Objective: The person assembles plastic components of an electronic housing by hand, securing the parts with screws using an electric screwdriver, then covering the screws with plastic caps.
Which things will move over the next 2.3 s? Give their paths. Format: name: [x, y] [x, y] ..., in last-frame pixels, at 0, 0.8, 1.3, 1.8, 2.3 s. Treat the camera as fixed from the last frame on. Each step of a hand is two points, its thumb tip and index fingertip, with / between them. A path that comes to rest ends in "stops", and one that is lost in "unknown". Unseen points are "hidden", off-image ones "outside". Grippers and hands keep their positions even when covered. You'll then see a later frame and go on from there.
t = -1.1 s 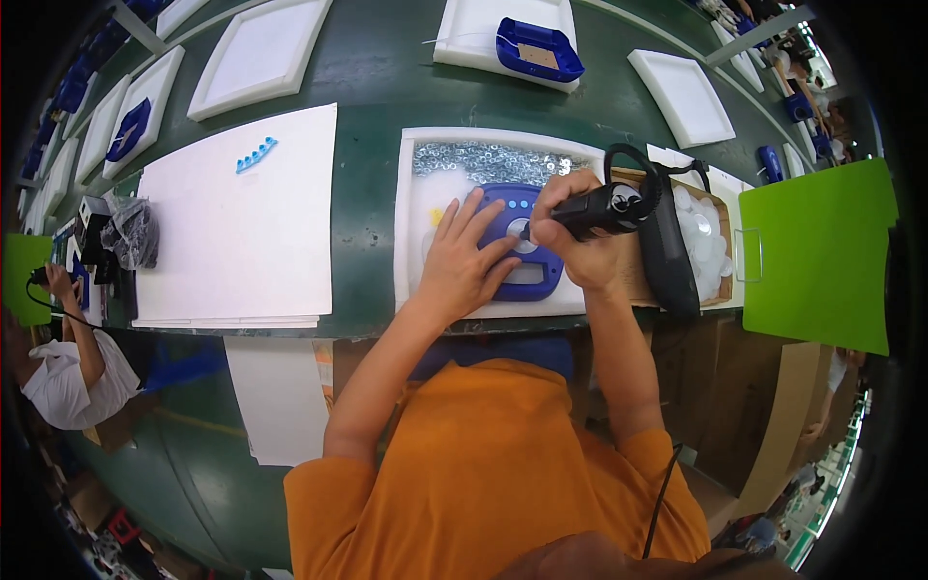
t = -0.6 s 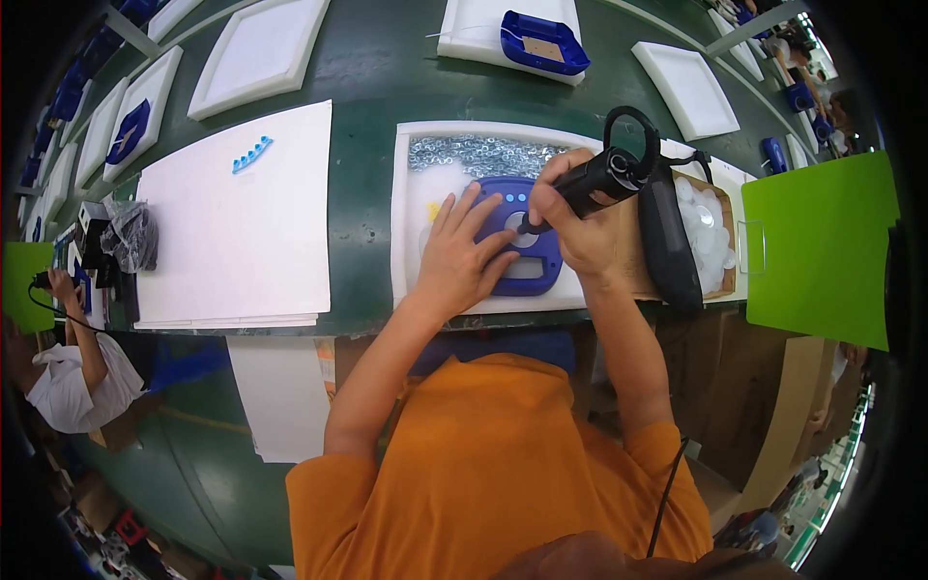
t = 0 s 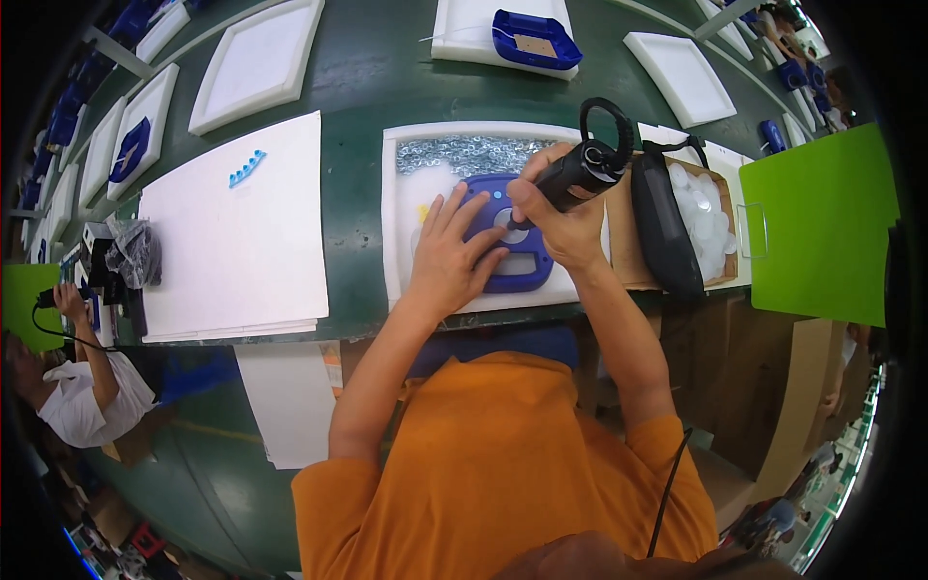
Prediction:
black electric screwdriver: [571, 178] [652, 154] [638, 166] stops
blue housing panel with light blue buttons: [503, 233] [502, 232] [491, 215] [389, 41] [391, 44]
left hand: [502, 253]/[502, 233] [491, 274]/[491, 253] [483, 281]/[476, 260] [393, 70]/[385, 50] [533, 68]/[540, 52]
right hand: [507, 192]/[528, 174] [631, 149]/[645, 147] [581, 186]/[597, 170] [533, 234]/[541, 221] [531, 238]/[537, 227]

